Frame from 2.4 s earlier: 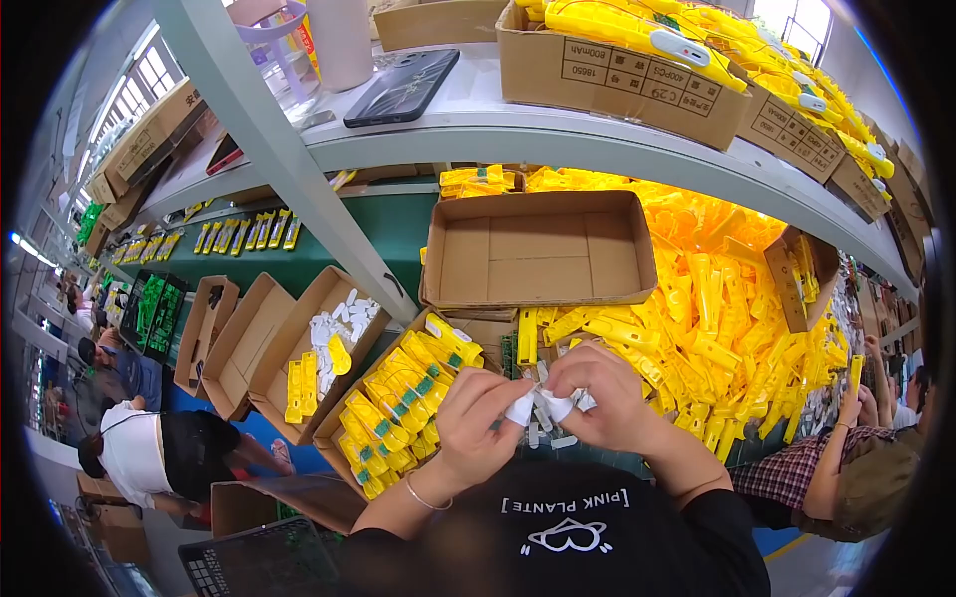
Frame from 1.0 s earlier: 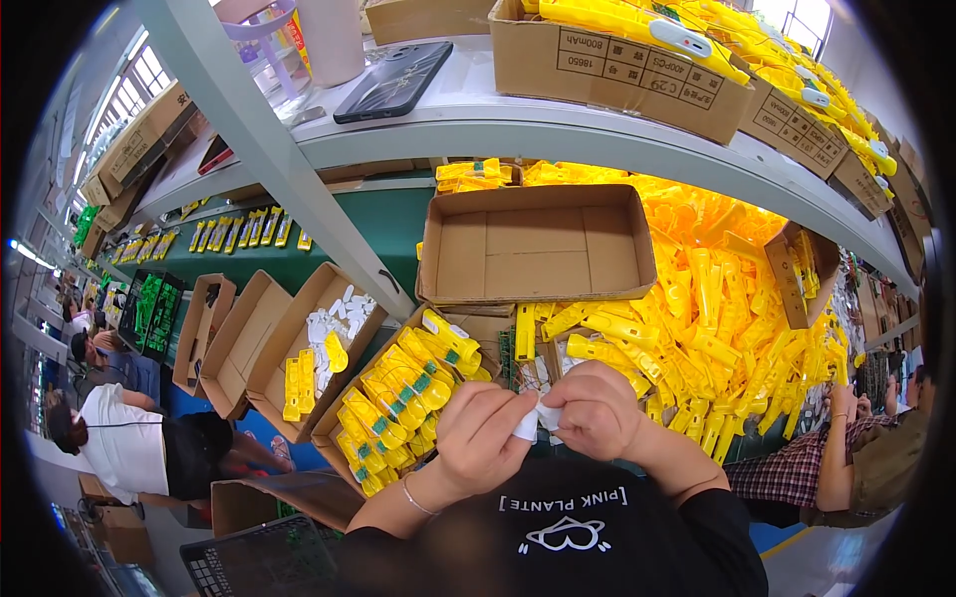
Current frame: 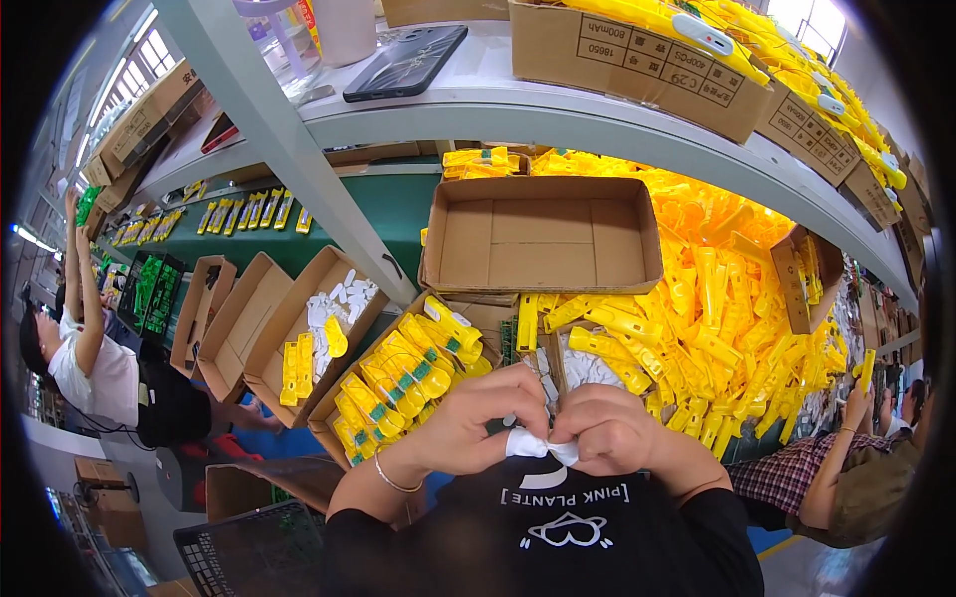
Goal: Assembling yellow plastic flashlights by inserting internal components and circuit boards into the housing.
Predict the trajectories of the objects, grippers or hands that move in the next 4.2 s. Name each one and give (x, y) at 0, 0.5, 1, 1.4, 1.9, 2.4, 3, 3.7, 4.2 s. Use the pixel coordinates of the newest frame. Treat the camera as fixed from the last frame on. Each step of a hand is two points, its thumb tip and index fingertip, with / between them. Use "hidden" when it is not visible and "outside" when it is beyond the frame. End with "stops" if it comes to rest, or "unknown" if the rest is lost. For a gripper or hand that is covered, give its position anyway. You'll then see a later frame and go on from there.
white tape strip: (550, 475) (545, 470) (546, 467) (555, 468) (560, 464) (482, 428) (397, 426) (536, 451) (525, 441)
left hand: (535, 442)/(539, 434) (529, 435)/(536, 435) (535, 425)/(533, 422) (544, 426)/(531, 417) (543, 421)/(532, 405) (490, 396)/(471, 388) (414, 376)/(403, 369) (499, 426)/(514, 424) (499, 417)/(501, 412)
right hand: (553, 453)/(584, 448) (553, 449)/(583, 446) (548, 439)/(584, 439) (548, 426)/(582, 422) (559, 418)/(575, 421) (567, 386)/(594, 390) (569, 389)/(570, 381) (566, 381)/(556, 360) (566, 380)/(553, 375)

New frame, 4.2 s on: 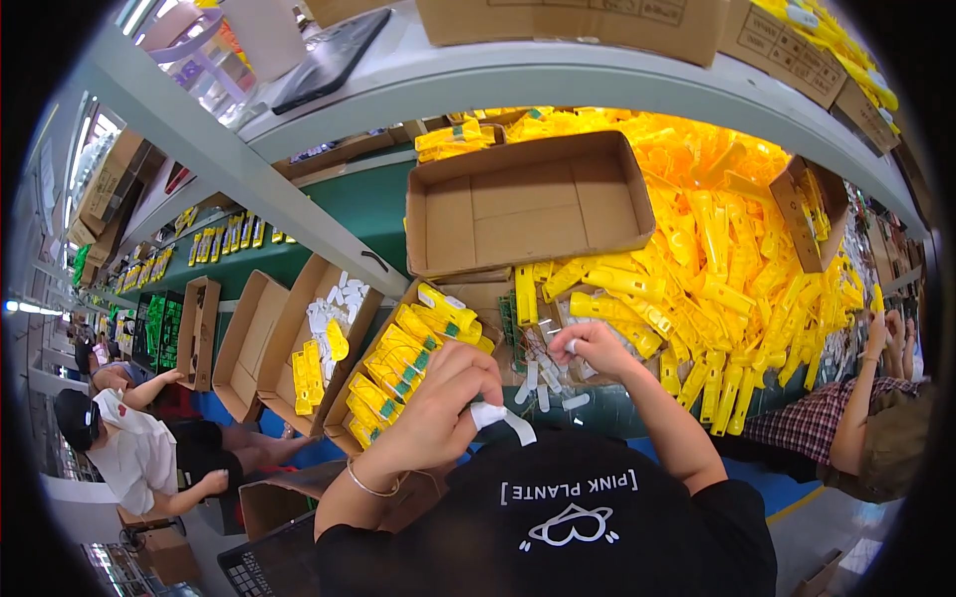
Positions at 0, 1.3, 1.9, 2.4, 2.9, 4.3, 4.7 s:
white tape strip: (520, 427) hidden (488, 379) (503, 362) (508, 356) stops
left hand: (490, 406)/(490, 401) (392, 413)/(385, 411) (455, 372)/(449, 358) (483, 353)/(477, 346) (494, 335)/(497, 326) (504, 331)/(499, 324) (508, 336)/(502, 326)
right hand: (569, 354)/(554, 350) (473, 11)/(420, 44) (508, 405)/(471, 358) (533, 367)/(490, 353) (562, 321)/(501, 341) (572, 307)/(504, 331) (574, 315)/(507, 336)

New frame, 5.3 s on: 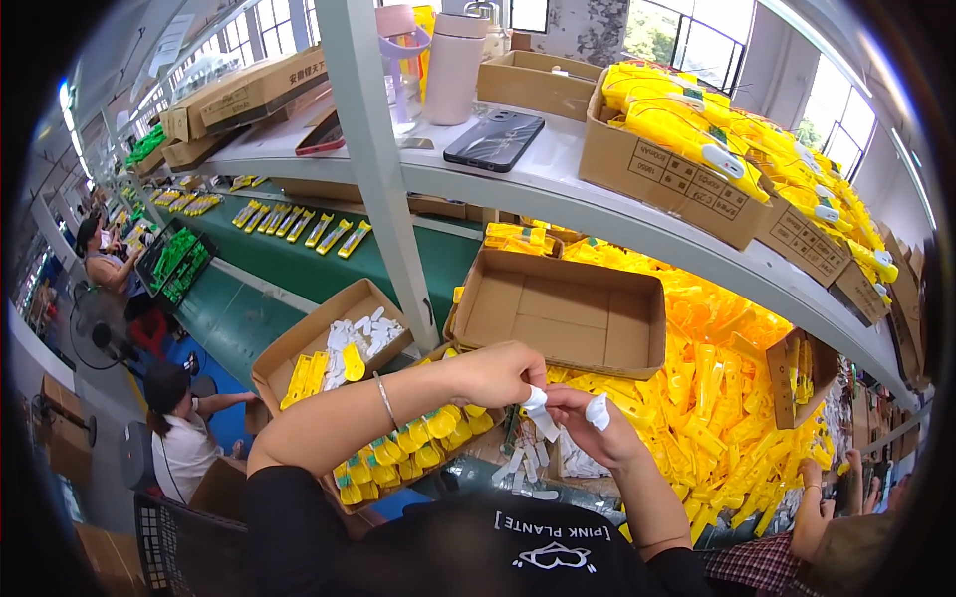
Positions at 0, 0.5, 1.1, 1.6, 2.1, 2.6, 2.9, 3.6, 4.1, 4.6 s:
white tape strip: (544, 418) (529, 426) (536, 398) (551, 391) (554, 392) (554, 402) (557, 402) (565, 406) (575, 412) (579, 405)
left hand: (539, 402)/(532, 394) (510, 414)/(516, 404) (539, 379)/(538, 371) (529, 344)/(532, 335) (539, 405)/(530, 379) (545, 413)/(537, 391) (545, 418)/(540, 394) (558, 419)/(550, 396) (571, 418)/(557, 396) (567, 422)/(562, 392)
right hand: (598, 401)/(537, 400) (576, 422)/(523, 414) (592, 401)/(537, 397) (612, 407)/(554, 384) (606, 427)/(557, 386) (568, 441)/(567, 384) (592, 446)/(560, 398) (639, 421)/(568, 401) (637, 445)/(572, 405) (645, 424)/(577, 401)

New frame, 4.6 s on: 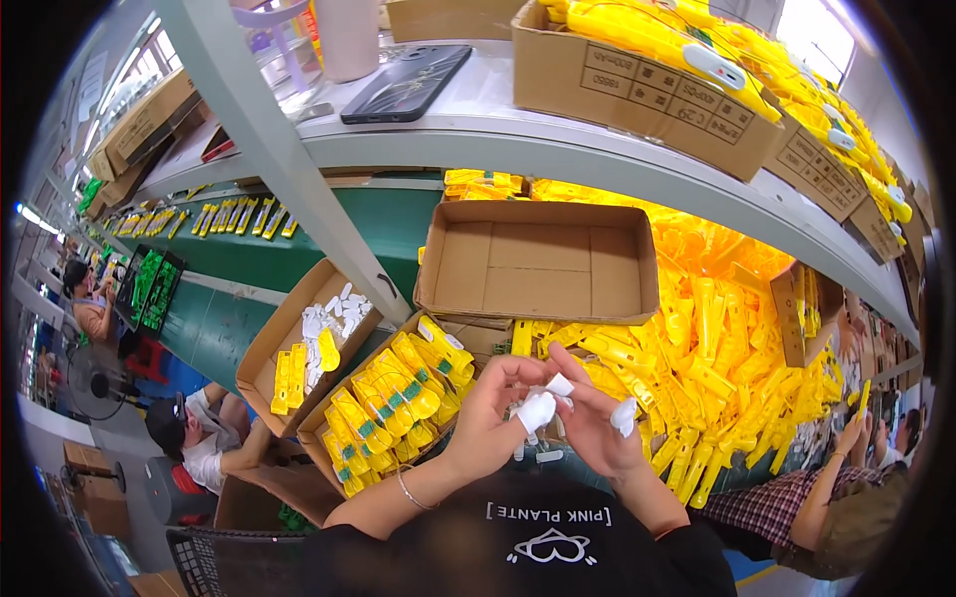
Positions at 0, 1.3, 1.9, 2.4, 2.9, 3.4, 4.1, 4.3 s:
white tape strip: (559, 387) (572, 407) (561, 409) (549, 437) (543, 421) (551, 412) (584, 401) (578, 387)
left hand: (548, 407)/(538, 372) (537, 459)/(542, 438) (518, 432)/(521, 418) (523, 421)/(549, 412) (526, 433)/(549, 411) (539, 480)/(552, 434) (546, 444)/(546, 405) (548, 465)/(551, 400)
right hand: (639, 405)/(556, 383) (638, 413)/(571, 407) (622, 422)/(562, 406) (592, 458)/(552, 442) (591, 442)/(543, 436) (595, 410)/(533, 417) (637, 440)/(594, 385) (592, 442)/(590, 376)

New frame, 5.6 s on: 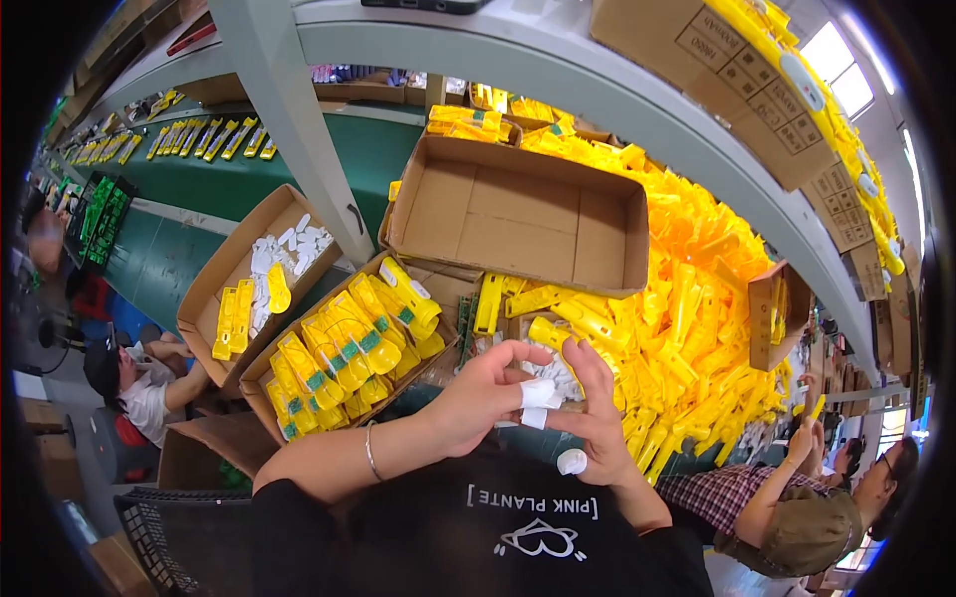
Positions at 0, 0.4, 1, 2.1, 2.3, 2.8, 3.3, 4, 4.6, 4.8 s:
white tape strip: (535, 406) (529, 422) (542, 395) (556, 359) (548, 345) (568, 337) (577, 352) (583, 334) (587, 340) (589, 346)
left hand: (544, 387)/(548, 360) (532, 402)/(552, 369) (540, 403)/(547, 366) (547, 381)/(543, 372) (563, 381)/(560, 373) (584, 389)/(597, 360) (560, 392)/(579, 367) (629, 399)/(641, 336) (566, 394)/(608, 358) (542, 387)/(597, 367)
right hand: (542, 458)/(537, 413) (528, 473)/(533, 438) (539, 466)/(531, 417) (546, 393)/(564, 364) (559, 380)/(563, 361) (567, 374)/(569, 353) (582, 373)/(582, 361) (570, 389)/(565, 351) (578, 378)/(576, 342) (586, 376)/(587, 353)

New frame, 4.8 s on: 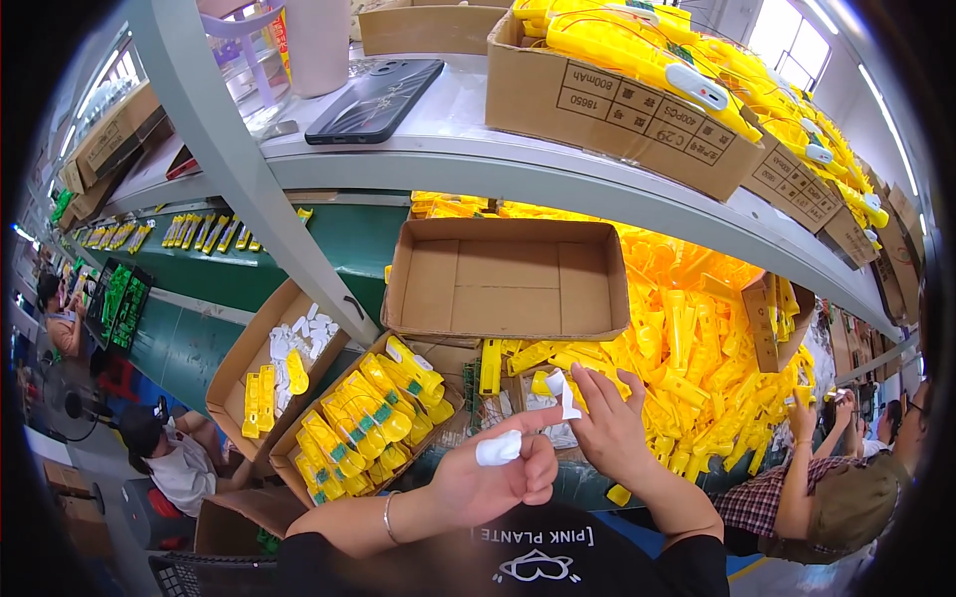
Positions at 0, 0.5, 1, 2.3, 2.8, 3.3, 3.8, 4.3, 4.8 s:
white tape strip: (563, 393) (568, 402) (571, 419) (539, 436) (525, 439) (543, 451) (531, 413) (519, 411) (534, 383)
left hand: (506, 435)/(565, 411) (523, 420)/(538, 421) (537, 428)/(543, 425) (541, 457)/(539, 430) (528, 454)/(531, 422) (529, 463)/(544, 415) (523, 403)/(539, 399) (518, 432)/(537, 400) (509, 408)/(511, 385)
right hand: (574, 419)/(570, 399) (577, 426)/(573, 410) (574, 439)/(563, 407) (528, 461)/(520, 442) (529, 460)/(523, 447) (546, 519)/(517, 441) (605, 435)/(516, 410) (608, 401)/(509, 404) (619, 390)/(527, 377)

